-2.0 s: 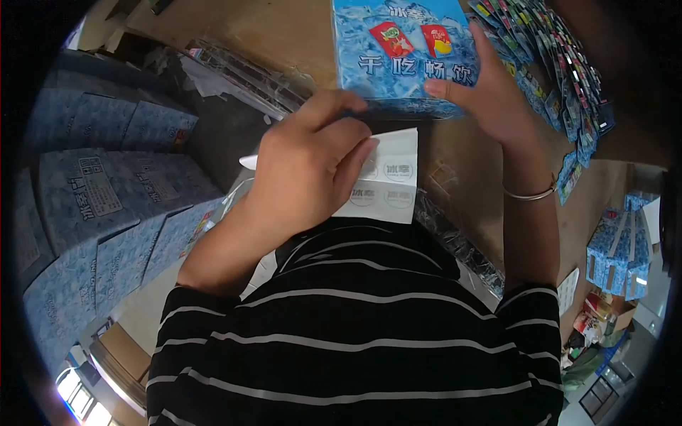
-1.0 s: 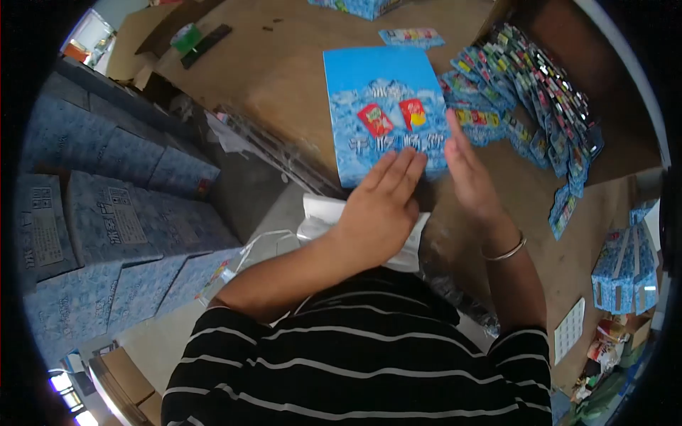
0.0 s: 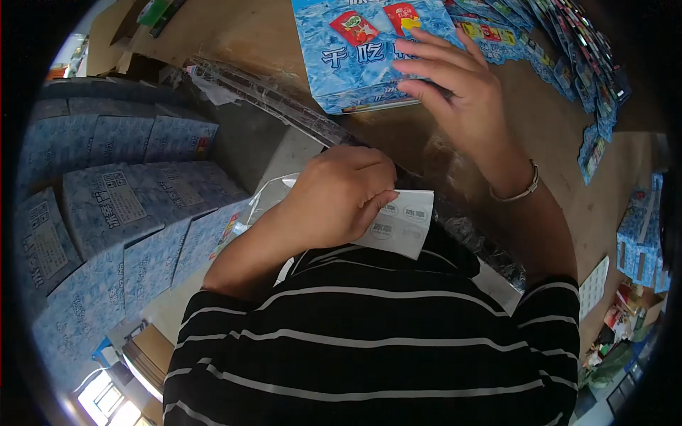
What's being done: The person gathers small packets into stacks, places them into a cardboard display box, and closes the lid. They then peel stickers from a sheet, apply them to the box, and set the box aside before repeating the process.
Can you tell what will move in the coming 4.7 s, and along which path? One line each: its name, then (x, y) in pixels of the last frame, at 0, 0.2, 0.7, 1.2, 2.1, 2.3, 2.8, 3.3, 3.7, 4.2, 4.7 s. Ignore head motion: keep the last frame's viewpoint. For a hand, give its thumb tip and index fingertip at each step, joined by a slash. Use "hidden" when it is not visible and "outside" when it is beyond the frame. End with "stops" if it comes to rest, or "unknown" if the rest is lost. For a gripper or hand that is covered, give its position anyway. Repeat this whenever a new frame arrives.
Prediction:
blue cardboard display box: (371, 40) (372, 39) (377, 14) (377, 23) hidden hidden hidden hidden hidden hidden hidden
white sticker sheet: (392, 220) (397, 214) (535, 194) (399, 164) (516, 133) (529, 157) (521, 163) (522, 170) (545, 180) (603, 268) (603, 268)
left hand: (387, 195)/(381, 191) (392, 194)/(385, 188) (329, 26)/(297, 2) (343, 45)/(341, 39) unknown
right hand: (418, 83)/(396, 68) (435, 83)/(409, 68) (566, 196)/(565, 194) (448, 131)/(442, 120) (560, 140)/(560, 128) (569, 166)/(568, 157) (562, 176)/(562, 165) (560, 183)/(561, 177) (571, 197)/(570, 191) (620, 286)/(633, 292) unknown

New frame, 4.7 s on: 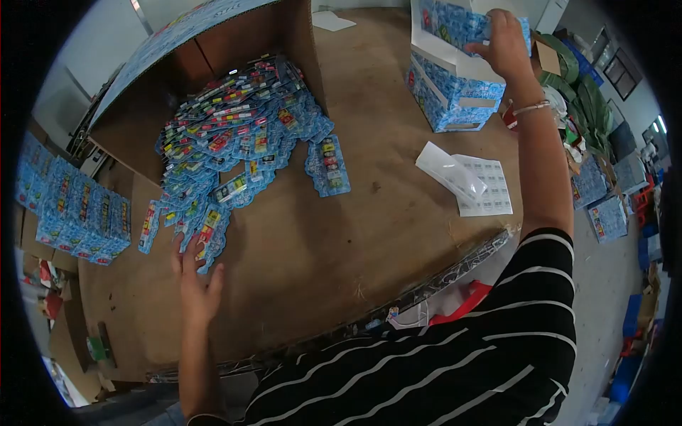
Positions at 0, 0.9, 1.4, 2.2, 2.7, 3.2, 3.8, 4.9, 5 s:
blue cardboard display box: (467, 28) (140, 329) (133, 309) stops
stack of blue packets: hidden hidden (188, 195) (195, 211) (215, 227) (218, 249) (222, 272) (188, 296) (85, 305)
left hand: (218, 267)/(195, 237) (146, 362)/(139, 344) (132, 328)/(106, 316) (177, 213)/(180, 219) (182, 228)/(164, 236) (210, 264)/(213, 238) (196, 304)/(160, 262) (196, 317)/(181, 287) (109, 305)/(91, 287)
right hand: (474, 44)/(489, 14) (170, 339)/(153, 323) (191, 189)/(199, 195) (203, 190)/(205, 189) (245, 222)/(243, 221) (253, 262)/(251, 238) (253, 282)/(240, 243) (217, 304)/(191, 270) (144, 289)/(133, 241)

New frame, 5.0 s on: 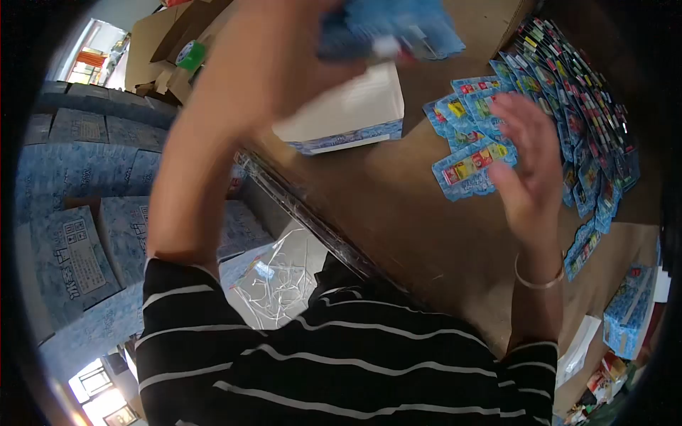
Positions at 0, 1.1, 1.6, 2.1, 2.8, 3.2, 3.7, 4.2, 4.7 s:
blue cardboard display box: (346, 110) (336, 87) stops
stack of blue packets: (389, 30) (353, 47) (356, 49) (358, 46) (339, 51) stops
stack of blue packets: hidden hidden hidden hidden (488, 110) (489, 144) (496, 175) (484, 202) (464, 239)
left hand: (359, 69)/(365, 11) (333, 57)/(343, 34) (336, 59)/(341, 43) (340, 52)/(347, 39) (391, 38)/(387, 9) (510, 139)/(485, 110) (516, 181)/(508, 160) (466, 253)/(476, 181) (460, 269)/(463, 201)
right hand: (482, 167)/(517, 95) (390, 69)/(387, 43) (380, 73)/(382, 43) (384, 70)/(386, 40) (499, 139)/(486, 138) (515, 135)/(506, 134) (516, 181)/(507, 164) (479, 235)/(505, 193) (448, 253)/(495, 197)

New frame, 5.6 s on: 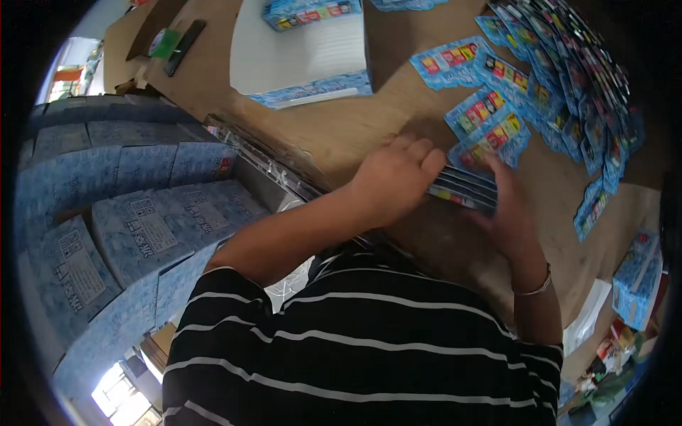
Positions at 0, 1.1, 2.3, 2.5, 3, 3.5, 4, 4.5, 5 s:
stack of blue packets: (458, 185) outside (336, 12) (330, 15) (314, 24) stops
stack of blue packets: (487, 130) (487, 130) (490, 139) (486, 136) (508, 151) (500, 141) (481, 152) (442, 162) (457, 194)
left hand: (420, 185)/(434, 159) outside (335, 31)/outside (435, 49)/(429, 7) (442, 108)/(419, 67) (490, 141)/(478, 113) (465, 152)/(460, 90) (421, 179)/(448, 112) (429, 184)/(451, 152)
right hand: (472, 203)/(485, 156) (374, 123)/(392, 38) (496, 149)/(533, 129) (469, 142)/(523, 121) (508, 171)/(549, 154) (526, 136)/(519, 123) (486, 155)/(495, 137) (454, 194)/(464, 149) (513, 102)/(539, 83)

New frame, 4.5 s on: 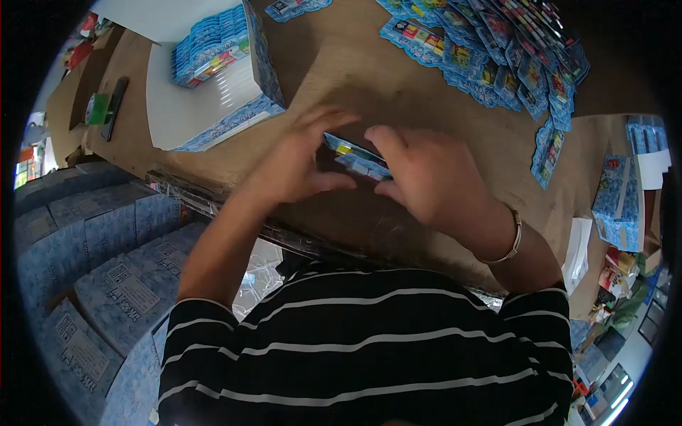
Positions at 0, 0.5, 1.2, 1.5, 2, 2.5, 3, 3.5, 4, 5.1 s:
stack of blue packets: (359, 159) (387, 185) (346, 127) (396, 195) (396, 187) (398, 188) (397, 177) (411, 166) (412, 166) (235, 65)
single blue packet: (416, 39) (416, 40) (471, 115) (446, 126) (405, 162) hidden hidden hidden hidden hidden
left hand: (346, 181)/(352, 107) (357, 183)/(368, 145) (313, 164)/(312, 139) (347, 189)/(370, 168) (349, 195)/(375, 154) (343, 194)/(370, 154) (362, 190)/(367, 119) (376, 196)/(374, 122) (423, 203)/(425, 176) (221, 87)/(230, 26)
right hand: (381, 187)/(376, 140) (428, 72)/(451, 43) (510, 125)/(504, 111) (468, 98)/(458, 101) (440, 114)/(434, 104) (460, 90)/(480, 77) (449, 193)/(447, 139) (423, 197)/(463, 127) (427, 193)/(448, 154) (239, 160)/(222, 129)

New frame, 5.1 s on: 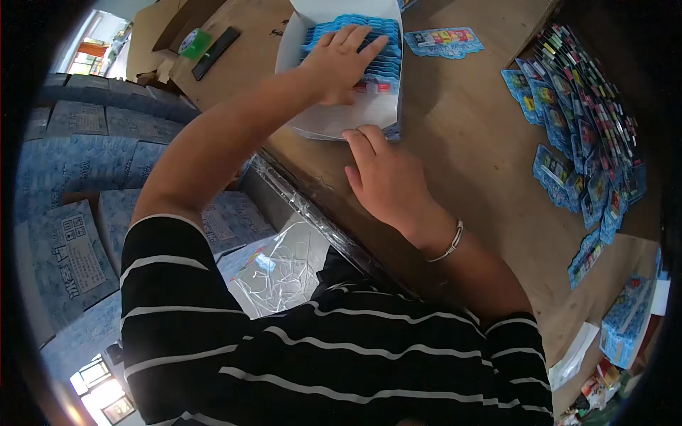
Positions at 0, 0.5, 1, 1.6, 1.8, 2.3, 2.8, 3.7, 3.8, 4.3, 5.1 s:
stack of blue packets: (371, 77) (362, 63) (359, 99) (368, 100) (370, 97) (367, 95) (373, 73) stops
left hand: (348, 90)/(382, 39) (349, 81)/(384, 30) (366, 52)/(383, 1) (337, 117)/(369, 73) (334, 117)/(370, 73) (338, 107)/(368, 72) (357, 81)/(369, 55) (355, 87)/(368, 59) (359, 80)/(375, 57) (364, 85)/(376, 71) (362, 89)/(400, 36)
right hand: (352, 169)/(350, 135) (553, 224)/(549, 219) (583, 208)/(598, 198) (421, 151)/(428, 124) (357, 169)/(344, 139) (362, 161)/(347, 124) (347, 142)/(351, 133) (352, 140)/(355, 143) stops

